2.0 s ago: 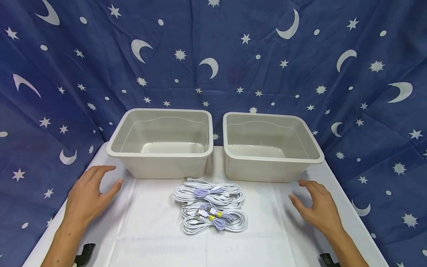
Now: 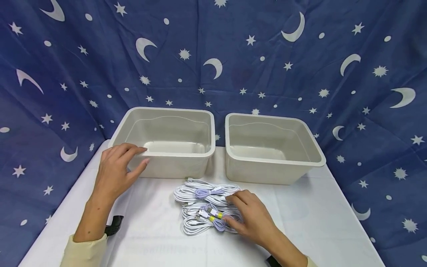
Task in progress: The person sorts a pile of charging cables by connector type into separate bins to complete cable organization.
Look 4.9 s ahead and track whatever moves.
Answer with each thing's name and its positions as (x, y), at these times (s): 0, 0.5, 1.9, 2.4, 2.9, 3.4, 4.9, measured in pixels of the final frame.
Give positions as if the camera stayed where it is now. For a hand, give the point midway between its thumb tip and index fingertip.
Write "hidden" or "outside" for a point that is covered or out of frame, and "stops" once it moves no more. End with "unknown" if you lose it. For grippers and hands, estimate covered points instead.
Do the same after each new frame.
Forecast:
small purple cable with yellow tie: (219, 215) (218, 214) (220, 210) (218, 193) (216, 170) (210, 151) (201, 147)
right hand: (224, 208) (219, 216) (220, 211) (219, 194) (216, 173) (211, 153) (207, 152)

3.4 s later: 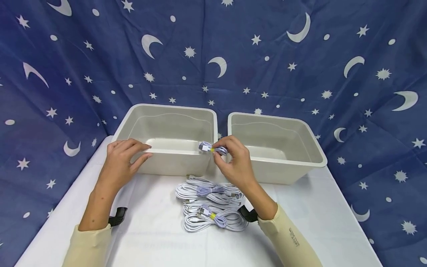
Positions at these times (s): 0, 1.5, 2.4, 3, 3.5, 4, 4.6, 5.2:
small purple cable with yellow tie: (213, 149) (204, 145) stops
right hand: (215, 151) (210, 150) (213, 168) (211, 183) (212, 191) stops

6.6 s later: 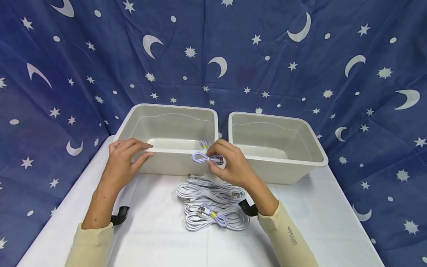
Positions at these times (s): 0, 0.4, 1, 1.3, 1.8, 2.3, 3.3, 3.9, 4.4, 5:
small purple coiled cable: (207, 158) (205, 149) (203, 145) (208, 145) hidden hidden hidden hidden hidden hidden
right hand: (209, 160) (206, 150) (203, 145) (202, 146) (203, 147) (208, 156) (209, 182) (209, 200) (209, 212) (212, 218)

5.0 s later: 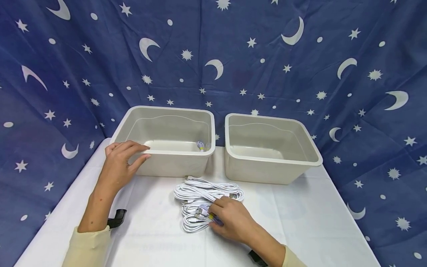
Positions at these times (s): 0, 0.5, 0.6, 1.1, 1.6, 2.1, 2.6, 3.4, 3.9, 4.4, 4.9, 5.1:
small purple cable with yellow tie: (211, 217) (211, 216) (212, 216) (212, 214) (212, 210) (214, 201) (213, 187) (209, 167) (207, 154) (201, 147) (201, 146) hidden
right hand: (209, 219) (212, 217) (213, 216) (213, 214) (214, 210) (215, 202) (214, 188) (212, 168) (209, 155) (203, 148) (200, 142) (200, 142)

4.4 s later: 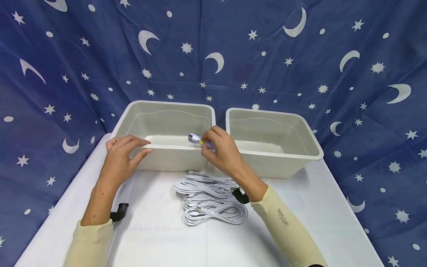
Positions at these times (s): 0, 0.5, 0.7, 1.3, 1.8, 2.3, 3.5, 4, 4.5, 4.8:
left hand: (149, 148) (150, 148) (149, 147) (149, 148) (150, 148) (150, 148) (194, 146) (221, 148) (234, 152) (236, 151)
right hand: (204, 143) (201, 137) (201, 137) (203, 140) (209, 147) (214, 155) (217, 171) (211, 181) (208, 186) (206, 187)

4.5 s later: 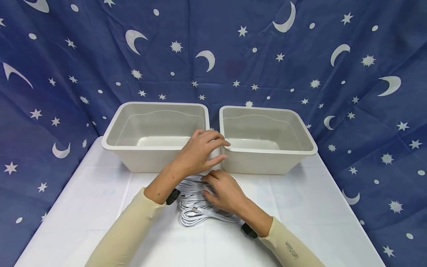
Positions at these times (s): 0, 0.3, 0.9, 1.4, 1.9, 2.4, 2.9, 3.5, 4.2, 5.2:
large white coiled cable: (205, 188) (205, 188) (205, 187) (205, 187) (205, 187) (210, 184) (223, 179) (237, 164) (256, 142) hidden
right hand: (203, 186) (201, 187) (198, 187) (199, 187) (201, 188) (211, 184) (223, 179) (238, 165) (256, 142) (257, 145)

